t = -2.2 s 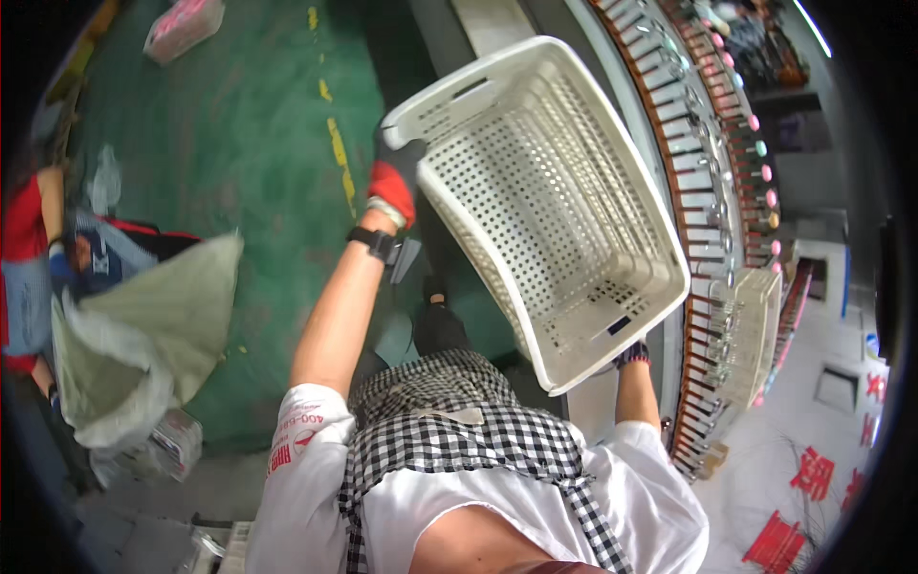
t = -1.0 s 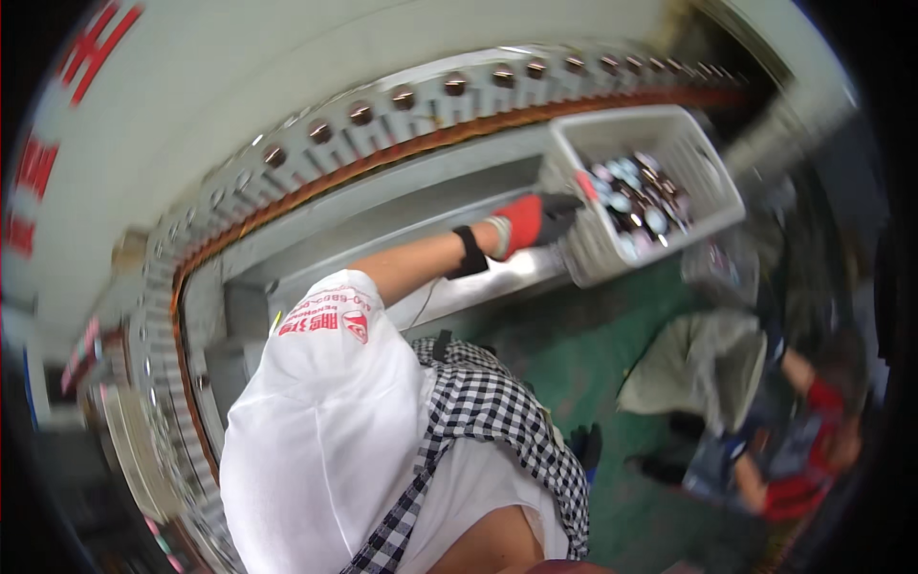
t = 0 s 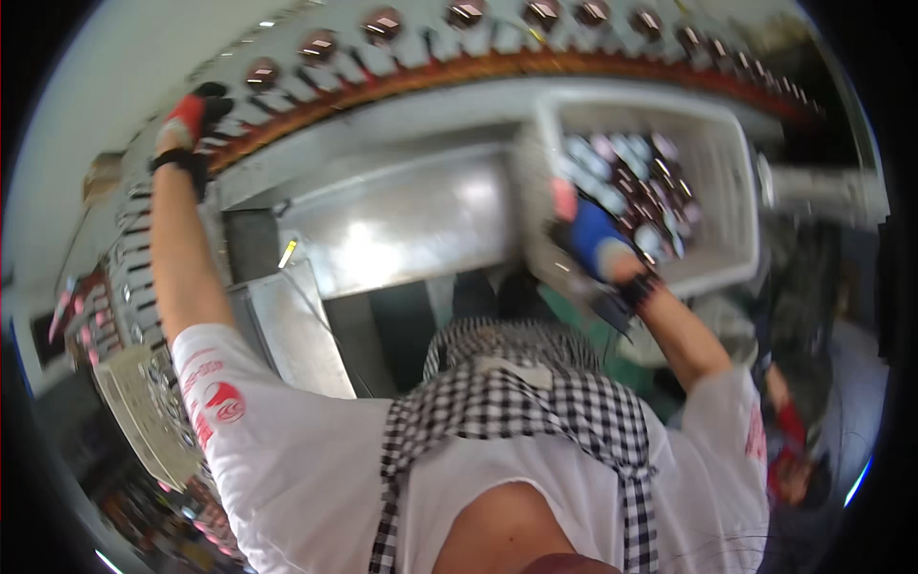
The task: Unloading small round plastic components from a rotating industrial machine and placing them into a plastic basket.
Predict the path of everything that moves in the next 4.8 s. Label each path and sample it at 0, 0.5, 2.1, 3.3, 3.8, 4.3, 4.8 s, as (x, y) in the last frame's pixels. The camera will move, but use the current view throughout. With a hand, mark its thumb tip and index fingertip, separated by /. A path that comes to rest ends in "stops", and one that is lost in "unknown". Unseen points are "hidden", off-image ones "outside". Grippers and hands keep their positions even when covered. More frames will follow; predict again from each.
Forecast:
white basket with red tape: (638, 201) (542, 222) stops
left hand: (237, 100)/(237, 85) (277, 36)/(267, 26) outside (296, 94)/(287, 71) outside (718, 56)/(703, 19) (679, 179)/(684, 140)
right hand: (572, 229)/(570, 229) (492, 255)/(460, 199) (615, 203)/(613, 153) (356, 87)/(340, 75) (598, 61)/(590, 27) (749, 30)/(742, 0) (772, 40)/(771, 19)

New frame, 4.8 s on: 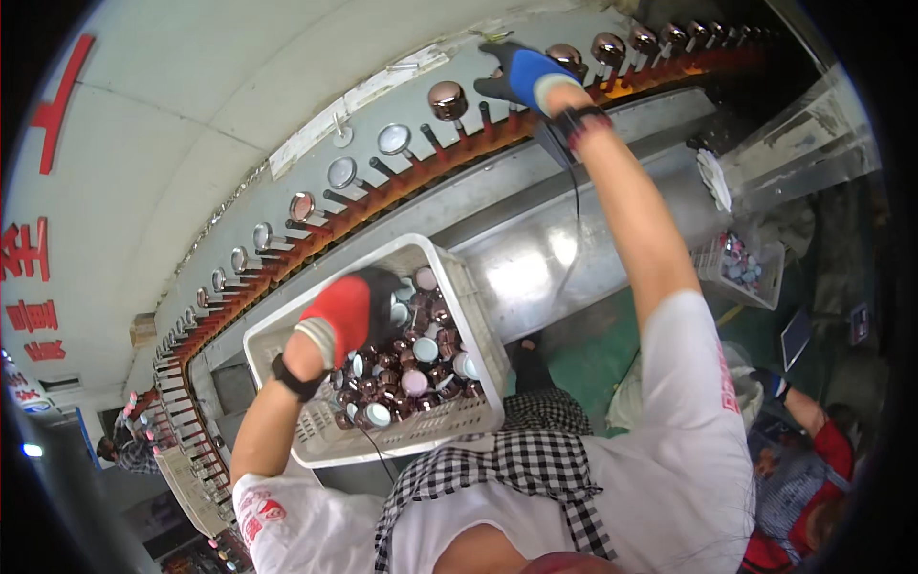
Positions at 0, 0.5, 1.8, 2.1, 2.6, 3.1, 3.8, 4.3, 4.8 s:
white basket with red tape: (380, 354) (380, 354) (386, 358) (401, 408) (444, 510) (449, 512) (420, 544) (238, 344) (198, 225)
left hand: (398, 322)/(400, 285) (409, 140)/(401, 119) (346, 431)/(371, 413) (315, 448)/(348, 430) (309, 512)/(351, 492) (298, 509)/(338, 501) (338, 554)/(387, 533) (198, 329)/(222, 322) (179, 289)/(190, 275)
right hand: (481, 79)/(482, 47) (469, 83)/(463, 65) (356, 500)/(355, 484) (348, 548)/(350, 535) outside outside outside (172, 404)/(179, 392) (163, 311)/(145, 286)

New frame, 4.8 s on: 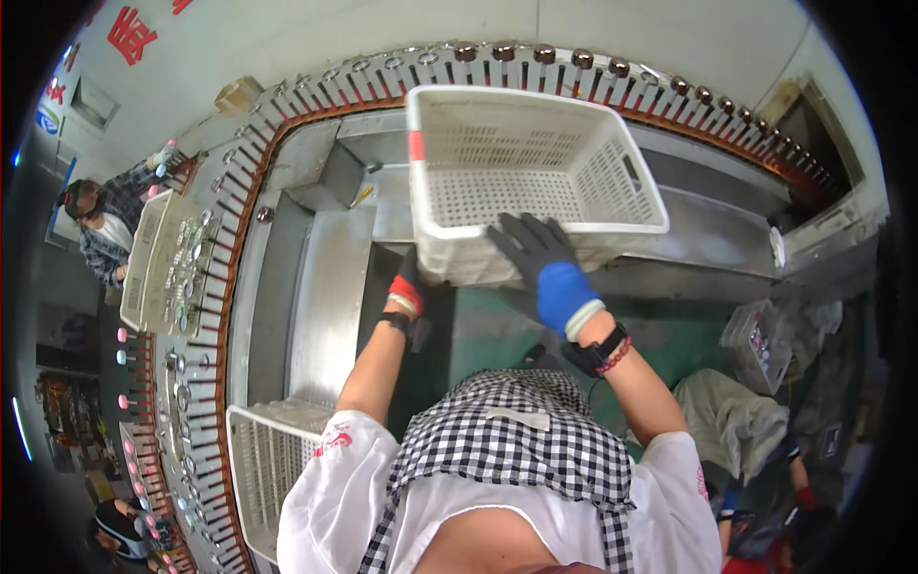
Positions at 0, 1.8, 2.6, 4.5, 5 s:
white basket with red tape: (531, 179) (535, 208) (542, 176) (626, 209) (615, 205)
left hand: (430, 257)/(436, 240) (414, 47)/(422, 33) (459, 64)/(465, 49) (536, 200)/(518, 189) (548, 185)/(530, 182)
right hand: (507, 287)/(493, 227) (621, 291)/(620, 263) (546, 95)/(554, 98) (701, 164)/(699, 161) (686, 193)/(680, 186)

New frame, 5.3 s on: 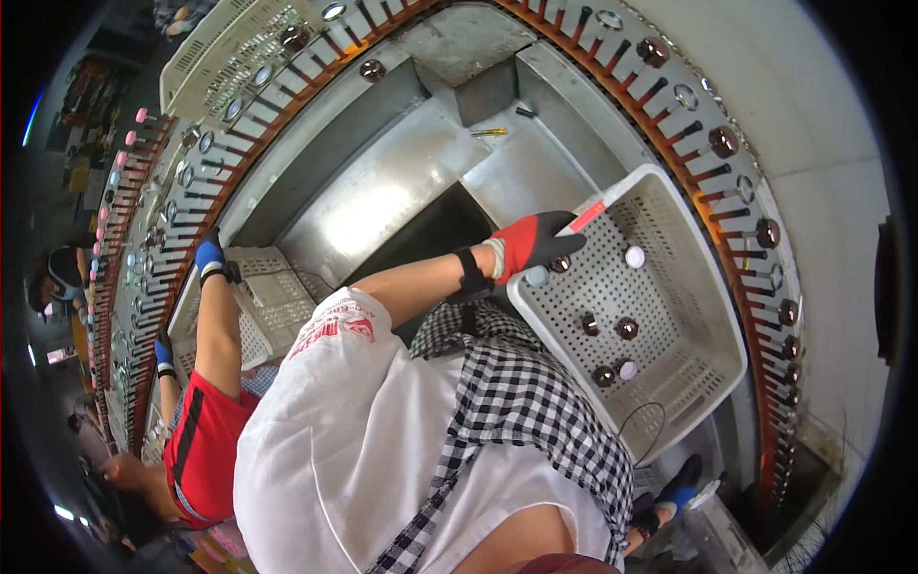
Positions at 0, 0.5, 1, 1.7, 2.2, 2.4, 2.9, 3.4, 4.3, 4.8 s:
white basket with red tape: (627, 313) (610, 322) (608, 336) (600, 343) (586, 329) (583, 325) (593, 321) (623, 301) (601, 287) (612, 286)
small black peg: (525, 112) (525, 112) (550, 118) hidden hidden hidden hidden (541, 51) stops
left hand: (582, 240)/(579, 230) (499, 145)/(517, 120) (533, 137)/(542, 131) (550, 160)/(556, 155) (554, 63)/(562, 42) (758, 233)/(781, 213) (725, 273)/(741, 269) (775, 253)/(774, 246) (595, 177)/(574, 175) (706, 288)/(732, 274)
right hand: (687, 460)/(695, 452) (639, 457)/(652, 449) (649, 455)/(657, 457) (644, 467)/(649, 468) (637, 465)/(635, 468) (639, 465)/(637, 466) (639, 462)/(641, 468) (662, 434)/(663, 426) (790, 305)/(787, 306) (783, 355)/(789, 339)

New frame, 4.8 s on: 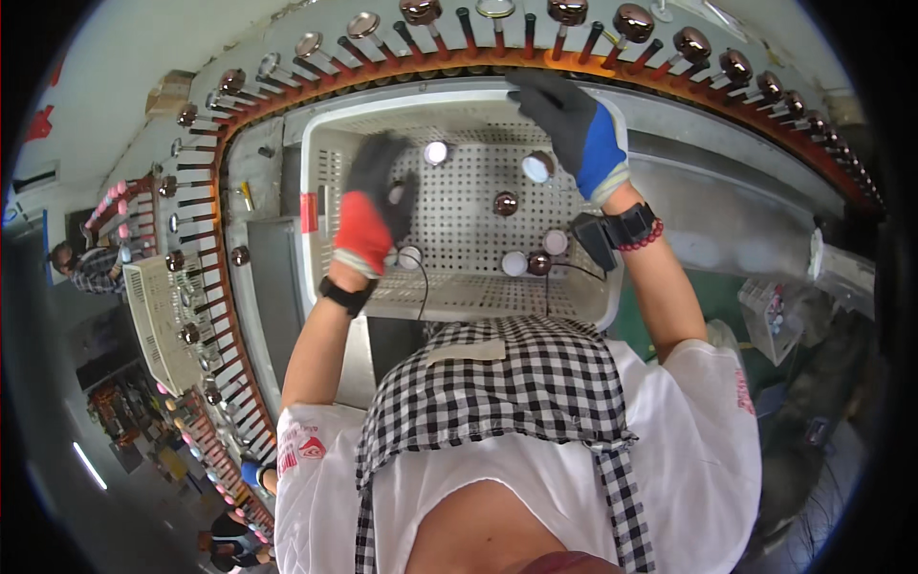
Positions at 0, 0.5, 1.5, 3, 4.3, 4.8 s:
round copper-colored cap: hidden hidden (453, 113) (383, 74) (426, 62) (237, 140)
left hand: (410, 177)/(405, 141) (490, 187)/(493, 157) (448, 130)/(455, 87) (365, 77)/(389, 53) (446, 68)/(409, 51) (247, 133)/(228, 138)
right hand: (528, 94)/(516, 73) (503, 73)/(504, 51) (616, 4)/outside (402, 87)/(405, 48) (460, 71)/(448, 42) (536, 87)/(531, 80)

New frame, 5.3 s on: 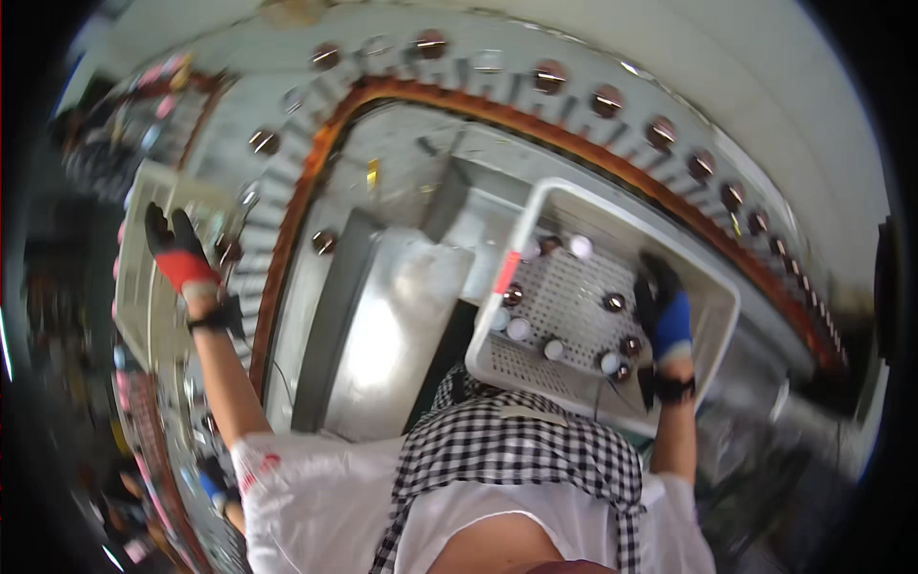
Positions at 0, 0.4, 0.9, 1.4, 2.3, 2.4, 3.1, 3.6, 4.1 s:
white basket with red tape: (600, 309) (600, 309) (643, 341) (671, 320) (728, 317) (726, 319) (714, 316) (709, 309) (716, 314)
left hand: (183, 209)/(164, 200) (568, 221)/(559, 180) (576, 209)/(581, 183) (579, 187)/(583, 161) (659, 181)/(652, 160) (660, 186)/(653, 164) (645, 175)/(628, 151) (643, 165)/(625, 140) (644, 158)/(636, 136)
right hand: (646, 280)/(651, 255) (563, 71)/(574, 45) (635, 114)/(641, 116) (687, 210)/(692, 181) (813, 206)/(814, 185) (824, 190)/(826, 172) (841, 232)/(844, 219) (814, 307)/(818, 292) (812, 482)/(824, 469)

